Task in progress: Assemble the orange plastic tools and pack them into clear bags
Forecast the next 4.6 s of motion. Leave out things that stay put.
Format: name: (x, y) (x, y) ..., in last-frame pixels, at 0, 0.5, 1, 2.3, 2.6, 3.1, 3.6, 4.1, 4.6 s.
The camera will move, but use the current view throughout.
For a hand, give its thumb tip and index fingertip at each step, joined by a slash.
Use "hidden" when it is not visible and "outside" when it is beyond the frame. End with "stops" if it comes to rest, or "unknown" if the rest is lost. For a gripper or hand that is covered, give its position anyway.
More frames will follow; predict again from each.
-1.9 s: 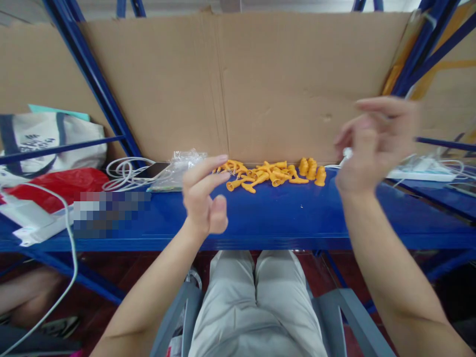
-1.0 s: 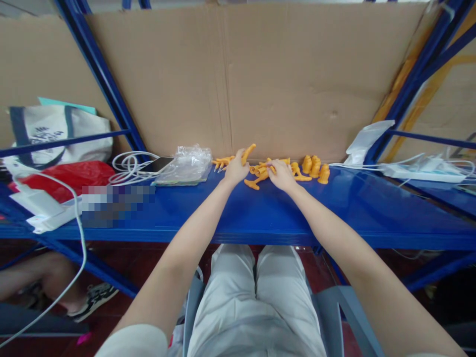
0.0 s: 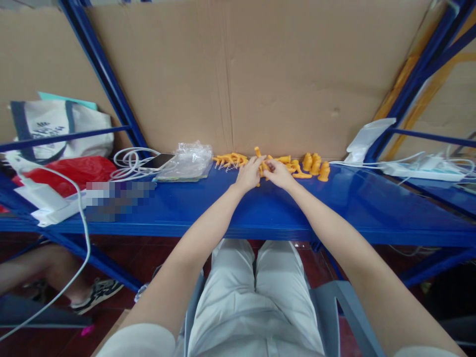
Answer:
orange T-handle with metal screw: (258, 154) (249, 153) (253, 156) (253, 157) (263, 157) (258, 160) (256, 169) (250, 158) (249, 158)
left hand: (256, 171)/(266, 156) (254, 162)/(258, 158) (258, 166)/(261, 161) (256, 167)/(259, 164) (267, 169)/(268, 165) (263, 171)/(264, 169) (263, 173)/(261, 172) (256, 167)/(257, 165) (257, 168)/(258, 166)
right hand: (262, 170)/(260, 167) (259, 161)/(260, 164) (262, 166)/(264, 170) (264, 172)/(264, 168) (273, 170)/(273, 172) (272, 170)/(273, 170) (271, 169)/(270, 170) (267, 166)/(265, 164) (268, 166)/(264, 165)

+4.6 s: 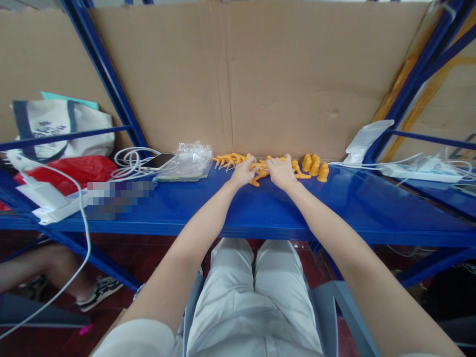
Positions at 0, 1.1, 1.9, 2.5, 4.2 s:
right hand: (267, 166)/(264, 165) (266, 166)/(262, 160) (266, 165)/(262, 162) (268, 167)/(262, 165) (311, 171)/(318, 166)

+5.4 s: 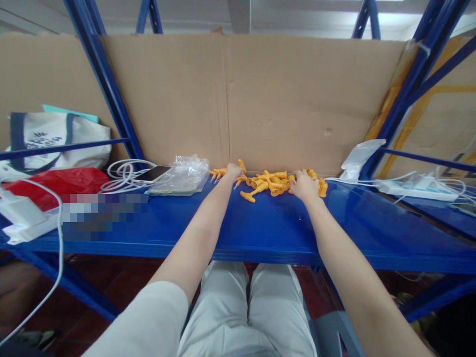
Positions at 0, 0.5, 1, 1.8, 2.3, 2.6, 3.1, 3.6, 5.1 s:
orange T-handle with metal screw: hidden hidden hidden hidden (263, 183) (258, 183) (253, 169) (250, 168) (251, 173)
left hand: (244, 169)/(244, 168) (245, 179)/(244, 172) (243, 178)/(245, 177) (255, 180)/(257, 176) (268, 188)/(268, 177) (262, 185)/(265, 181) (254, 178)/(251, 175) (251, 176)/(254, 171) (253, 179)/(256, 174)

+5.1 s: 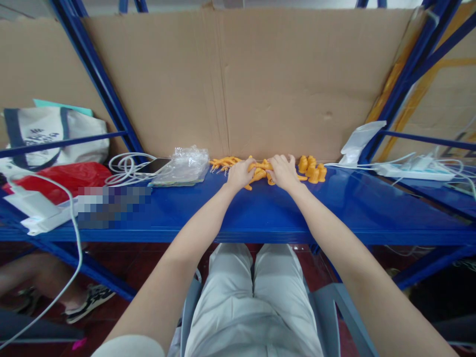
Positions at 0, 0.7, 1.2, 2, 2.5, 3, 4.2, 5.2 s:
orange T-handle with metal screw: (251, 161) (251, 165) (251, 166) (252, 168) (252, 168) (253, 168) (239, 171) (237, 156)
orange plastic corkscrew sleeve: (266, 167) (266, 168) (265, 169) (267, 168) (266, 169) (268, 168) (305, 167) (305, 170)
left hand: (253, 167)/(255, 162) (253, 169)/(255, 164) (252, 170)/(254, 164) (253, 171)/(254, 166) (254, 173)/(256, 170) (257, 174)/(257, 169) (241, 163)/(244, 164) (243, 157)/(238, 152)
right hand: (268, 168)/(266, 163) (270, 171)/(267, 165) (269, 171)/(265, 167) (273, 165)/(267, 164) (274, 166)/(268, 166) (276, 163)/(270, 163) (302, 169)/(304, 163) (308, 169)/(304, 164)

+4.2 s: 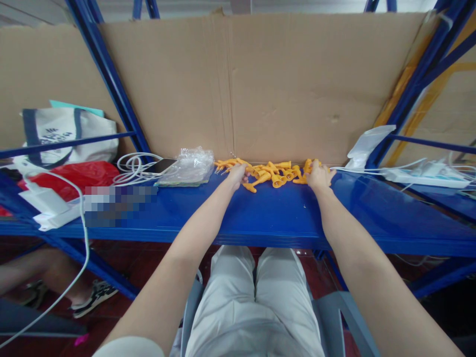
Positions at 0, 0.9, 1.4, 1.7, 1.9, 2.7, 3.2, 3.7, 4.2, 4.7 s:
orange T-handle with metal screw: (244, 173) (242, 157) (241, 156) (240, 159) (239, 158) (242, 161) hidden hidden hidden hidden
orange T-handle with metal screw: hidden hidden hidden hidden hidden hidden hidden (265, 156) (266, 155) (251, 160)
orange plastic corkscrew sleeve: hidden hidden hidden hidden hidden hidden hidden (254, 149) (274, 166) (270, 169)
left hand: (246, 165)/(249, 166) (248, 159)/(243, 154) (244, 173)/(245, 160) (245, 167)/(246, 163) (244, 162)/(243, 157) unknown
right hand: (307, 172)/(309, 166) (313, 172)/(309, 168) (311, 170)/(309, 164) (303, 170)/(302, 165) (301, 171)/(301, 165) (300, 171)/(298, 167) (299, 171)/(297, 167) (294, 169)/(291, 165) (274, 151)/(264, 157) (265, 165)/(269, 167)

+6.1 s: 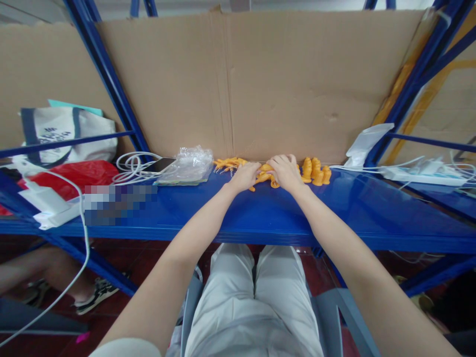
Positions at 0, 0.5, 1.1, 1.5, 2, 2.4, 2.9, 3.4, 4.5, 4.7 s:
orange T-handle with metal screw: (257, 168) (258, 167) (256, 165) (257, 166) (258, 171) (259, 171) (260, 172) (246, 166) (243, 155) (245, 151)
orange plastic corkscrew sleeve: (268, 168) (268, 167) (266, 171) (267, 170) (267, 173) (268, 170) (268, 169) (307, 162) (312, 182) (311, 181)
left hand: (257, 171)/(260, 173) (257, 170)/(259, 172) (258, 174)/(258, 176) (260, 172)/(260, 175) (259, 174)/(259, 176) (262, 172)/(261, 176) (269, 169)/(262, 177) (255, 162)/(253, 169) (243, 157)/(245, 155) (243, 154)/(246, 155)
right hand: (267, 169)/(265, 166) (268, 168)/(265, 166) (266, 173)/(262, 172) (268, 169)/(263, 169) (267, 174)/(263, 172) (272, 170)/(265, 166) (271, 168)/(264, 167) (302, 163)/(306, 162) (306, 173)/(310, 166) (307, 175)/(311, 170)

